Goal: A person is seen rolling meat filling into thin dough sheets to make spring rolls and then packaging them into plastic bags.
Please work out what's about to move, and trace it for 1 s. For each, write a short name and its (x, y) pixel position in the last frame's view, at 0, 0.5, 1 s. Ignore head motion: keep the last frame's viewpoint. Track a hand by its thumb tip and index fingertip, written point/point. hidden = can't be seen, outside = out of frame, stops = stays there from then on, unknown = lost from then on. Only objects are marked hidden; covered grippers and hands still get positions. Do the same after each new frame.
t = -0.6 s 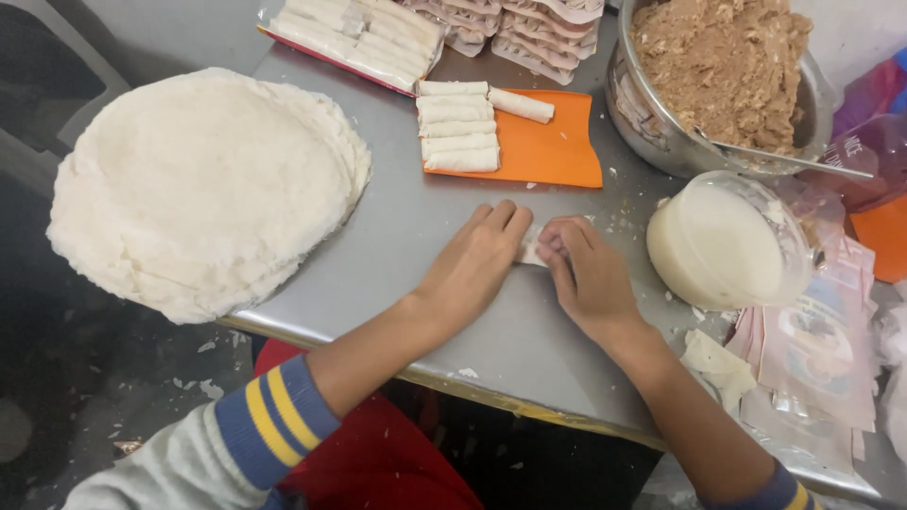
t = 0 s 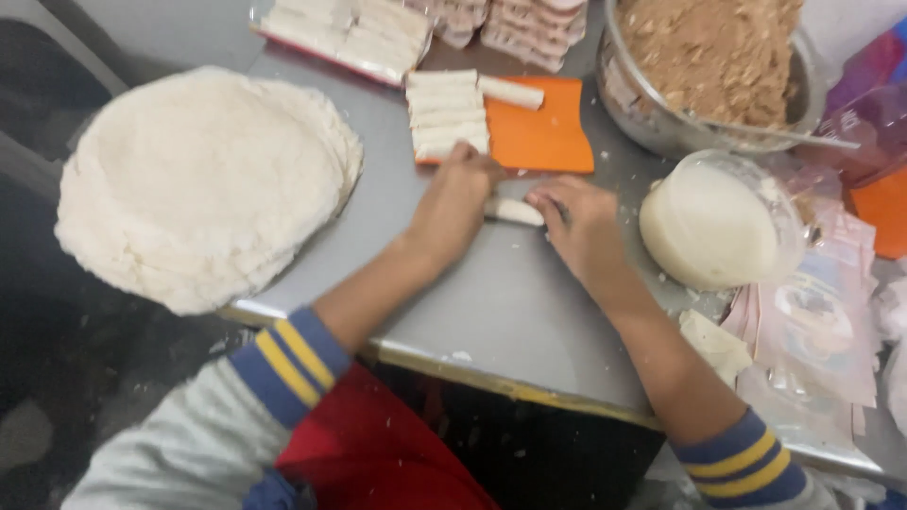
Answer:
white spring roll: (513, 211) (533, 212) (547, 191)
left hand: (488, 187)/(505, 185) (535, 221)/(533, 204) (501, 119)/(509, 105)
right hand: (528, 193)/(529, 199) (533, 230)/(533, 204) (566, 206)/(566, 189)

